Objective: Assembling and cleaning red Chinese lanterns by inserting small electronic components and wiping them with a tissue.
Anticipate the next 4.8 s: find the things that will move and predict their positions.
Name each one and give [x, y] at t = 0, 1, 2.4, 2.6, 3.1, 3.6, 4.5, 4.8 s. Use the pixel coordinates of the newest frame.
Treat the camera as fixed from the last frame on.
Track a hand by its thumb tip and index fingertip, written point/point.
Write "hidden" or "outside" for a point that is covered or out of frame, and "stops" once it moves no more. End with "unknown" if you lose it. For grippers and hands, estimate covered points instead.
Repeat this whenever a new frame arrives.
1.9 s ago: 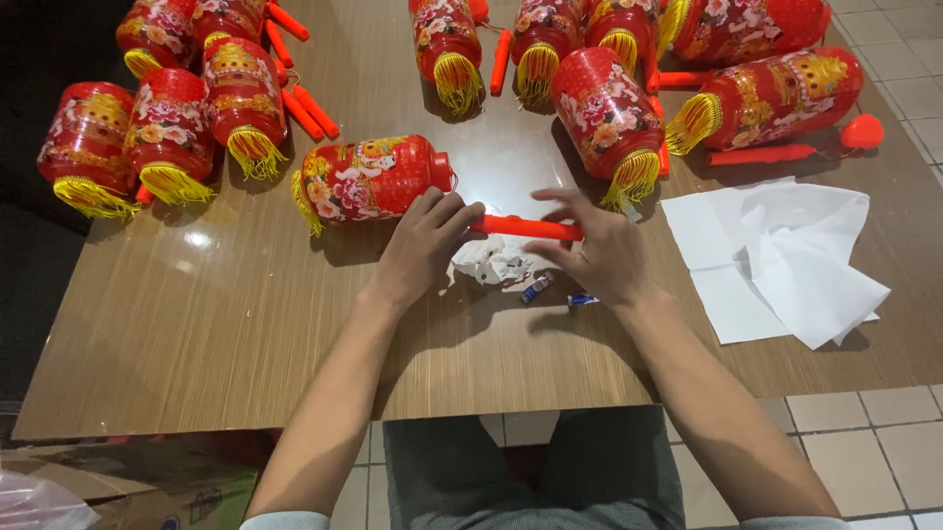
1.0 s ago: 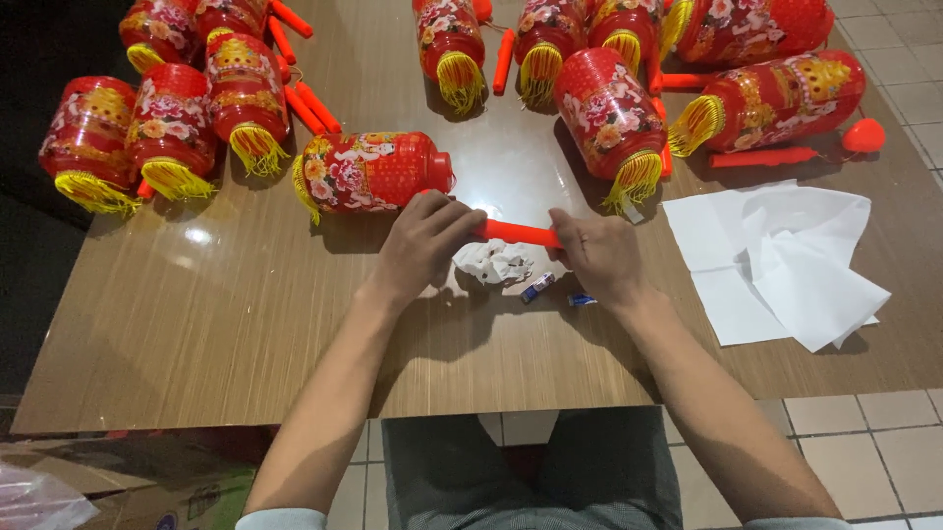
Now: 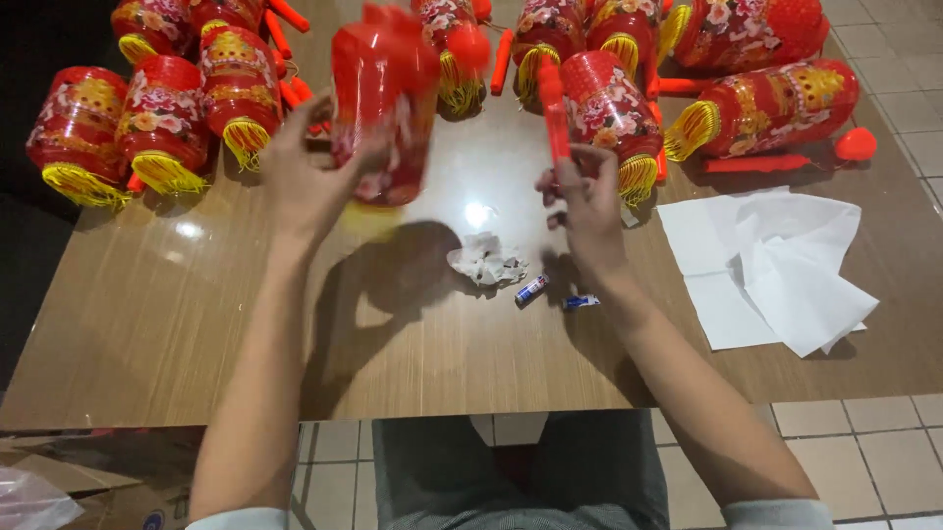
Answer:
red lantern with yellow tassel: [383, 110] [503, 87] [485, 106] stops
red lantern with yellow tassel: [240, 84] [240, 84] [387, 126] [422, 241] [403, 234] [393, 224] [390, 235] [405, 237]
crumpled white tissue: [486, 261] [486, 261] hidden [510, 257] [513, 189] [390, 261] [421, 234] [387, 300]
red plastic lantern handle: [556, 118] hidden [537, 135] stops
left hand: [388, 140]/[337, 96] [481, 104]/[442, 80] [371, 226]/[324, 171] [383, 224]/[397, 186] [379, 207]/[405, 188] [347, 202]/[426, 193] [331, 204]/[402, 194] [339, 199]/[411, 194]
right hand: [562, 159]/[564, 155] [507, 146]/[547, 83] [470, 198]/[486, 135] [475, 267]/[475, 217] [525, 187]/[527, 155] [384, 345]/[355, 297] [416, 316]/[394, 244] [399, 336]/[346, 329]

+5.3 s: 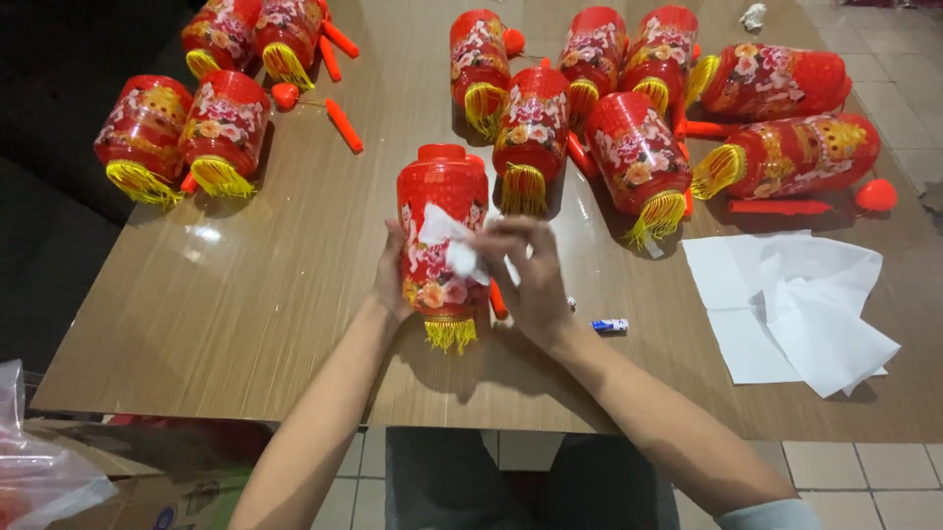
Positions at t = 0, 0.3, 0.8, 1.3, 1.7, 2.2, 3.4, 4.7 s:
red lantern with yellow tassel: [443, 236] [464, 245] [435, 227] [462, 244] [461, 233] [471, 255] [437, 221] [430, 219]
crumpled white tissue: [457, 244] [461, 260] [441, 257] [497, 245] [455, 300] [505, 226] [439, 275] [453, 269]
left hand: [393, 215]/[458, 208] [421, 216]/[466, 219] [378, 199]/[455, 202] [419, 214]/[464, 219] [422, 211]/[471, 221] [432, 224]/[472, 233] [391, 200]/[446, 196] [385, 201]/[433, 202]
right hand: [482, 252]/[472, 239] [480, 255]/[473, 250] [461, 294]/[437, 267] [501, 242]/[477, 245] [481, 323]/[427, 293] [515, 233]/[501, 214] [445, 296]/[441, 290] [462, 279]/[449, 268]

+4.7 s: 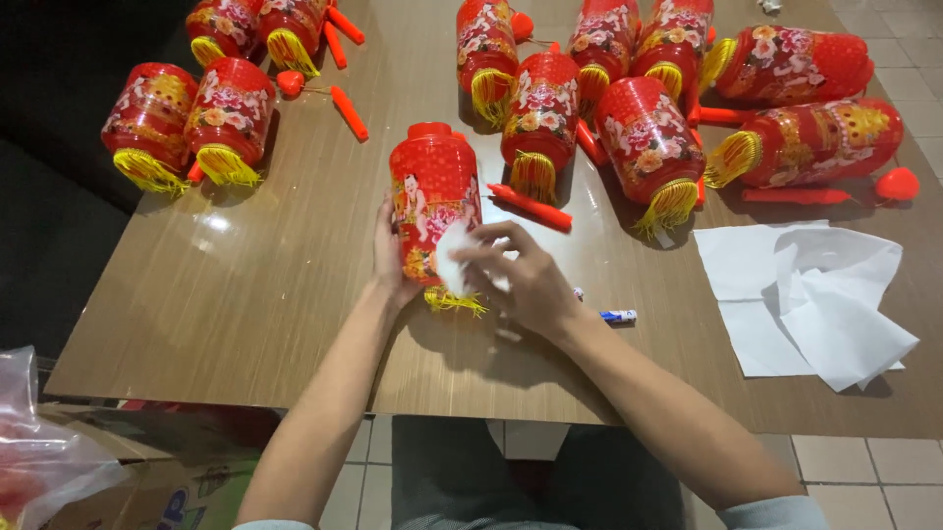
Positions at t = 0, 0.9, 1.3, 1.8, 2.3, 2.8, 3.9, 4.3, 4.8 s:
red lantern with yellow tassel: [435, 206] [473, 245] [435, 200] [466, 240] [472, 274] [467, 261] [451, 209] [456, 243] [458, 216]
crumpled white tissue: [458, 256] [508, 189] [475, 235] [523, 185] [525, 193] [534, 188] [428, 288] [522, 195] [447, 265]
left hand: [389, 187]/[438, 188] [440, 204]/[491, 210] [384, 178]/[442, 174] [425, 212]/[472, 215] [438, 235]/[482, 239] [429, 224]/[474, 234] [399, 192]/[451, 203] [410, 205]/[473, 215] [408, 192]/[467, 187]
right hand: [466, 267]/[454, 255] [520, 198]/[506, 176] [479, 251]/[474, 221] [528, 195]/[524, 175] [532, 200]/[519, 191] [537, 196]/[525, 178] [446, 324]/[414, 287] [525, 217]/[541, 203] [458, 302]/[452, 287]

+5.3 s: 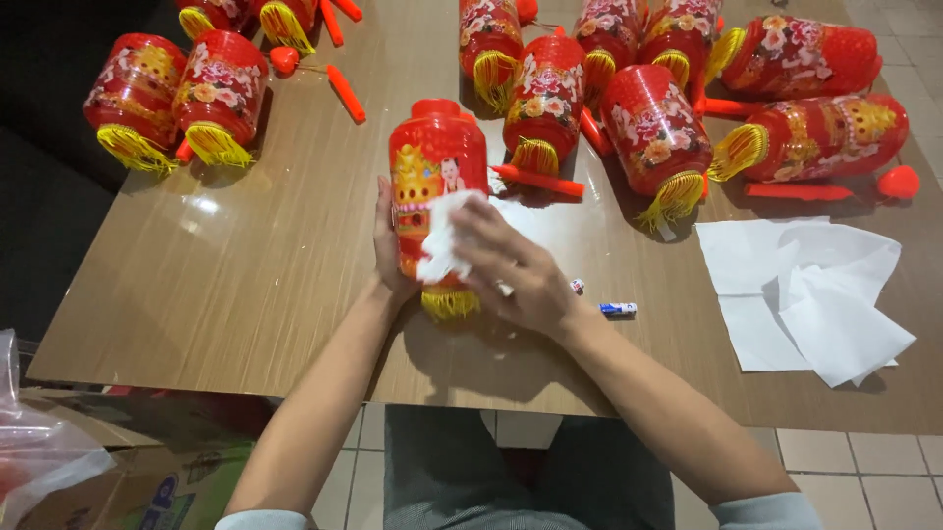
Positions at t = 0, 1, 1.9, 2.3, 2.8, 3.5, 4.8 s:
red lantern with yellow tassel: [438, 199] [456, 211] [417, 189] [449, 213] [400, 182] [420, 187] [463, 273]
crumpled white tissue: [448, 236] [465, 196] [446, 223] [478, 163] [476, 231] [444, 258] [503, 179]
left hand: [382, 174]/[447, 160] [404, 181]/[469, 176] [351, 167]/[430, 154] [397, 173]/[452, 172] [334, 174]/[396, 151] [362, 168]/[426, 158] [359, 190]/[399, 215]
right hand: [462, 274]/[445, 253] [463, 288]/[442, 213] [422, 313]/[431, 219] [470, 267]/[473, 168] [472, 239]/[467, 211] [448, 263]/[435, 249] [526, 199]/[490, 194]

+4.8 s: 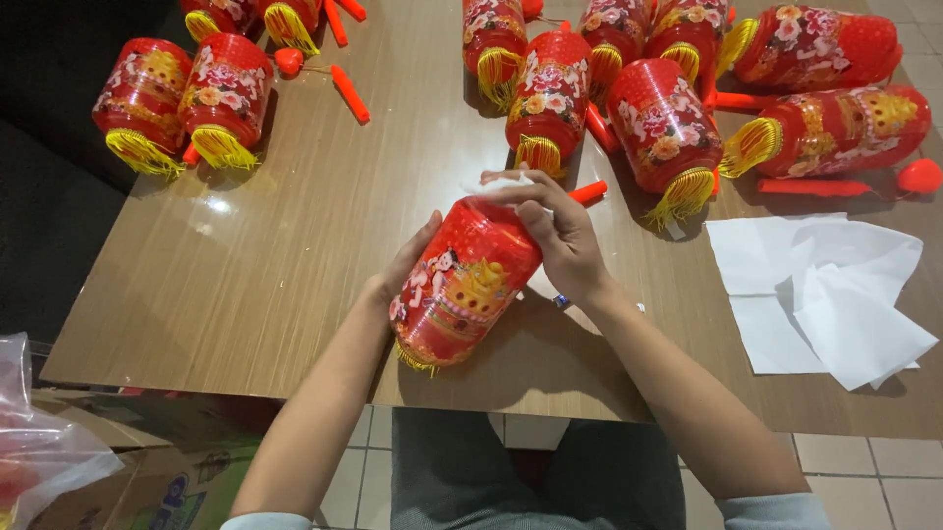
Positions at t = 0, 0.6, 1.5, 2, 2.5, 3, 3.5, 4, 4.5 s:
red lantern with yellow tassel: [464, 280] [456, 264] [458, 252] [455, 256] [453, 247] [456, 250] [459, 263] stops
crumpled white tissue: [501, 185] [540, 191] [539, 160] [529, 224] [551, 168] [528, 164] [556, 151] [547, 183] [540, 173]
left hand: [358, 197]/[397, 222] [358, 243]/[396, 264] [360, 251]/[400, 269] [360, 259]/[401, 277] [363, 257]/[404, 273] [367, 258]/[410, 271] stops
right hand: [525, 206]/[489, 200] [508, 190]/[511, 154] [543, 178]/[544, 128] [527, 194]/[506, 183] [536, 171]/[541, 151] [529, 176]/[536, 146] [572, 145]/[590, 133] [514, 188]/[525, 198] [516, 184]/[517, 170]

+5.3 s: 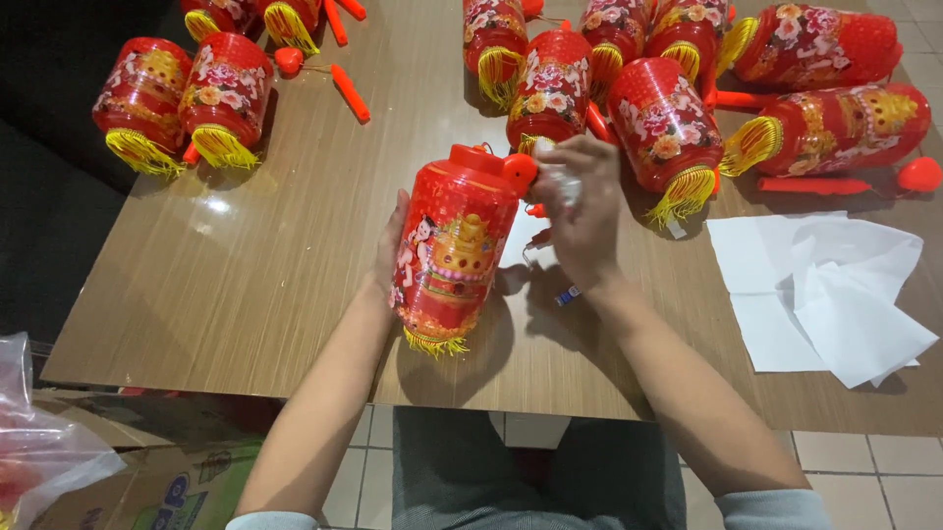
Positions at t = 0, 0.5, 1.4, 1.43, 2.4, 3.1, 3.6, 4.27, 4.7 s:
red lantern with yellow tassel: [455, 246] [455, 260] [459, 240] [458, 237] [423, 191] [394, 194] [397, 188] [412, 199] [427, 226]
crumpled white tissue: [557, 174] [528, 184] [507, 152] [498, 158] [454, 257] [469, 264] [424, 285] [435, 306] [441, 279]
left hand: [360, 266]/[407, 270] [363, 270]/[410, 273] [378, 175]/[445, 180] [379, 175]/[446, 179] [370, 178]/[416, 166] [339, 198]/[421, 164] [329, 191]/[399, 159] [348, 186]/[436, 167] [362, 190]/[450, 180]
right hand: [541, 187]/[542, 155] [520, 203]/[505, 178] [512, 216]/[510, 147] [491, 246]/[492, 164] [452, 304]/[426, 300] [457, 275]/[442, 274] [433, 301]/[430, 290] [458, 286]/[453, 274] [456, 298]/[440, 280]

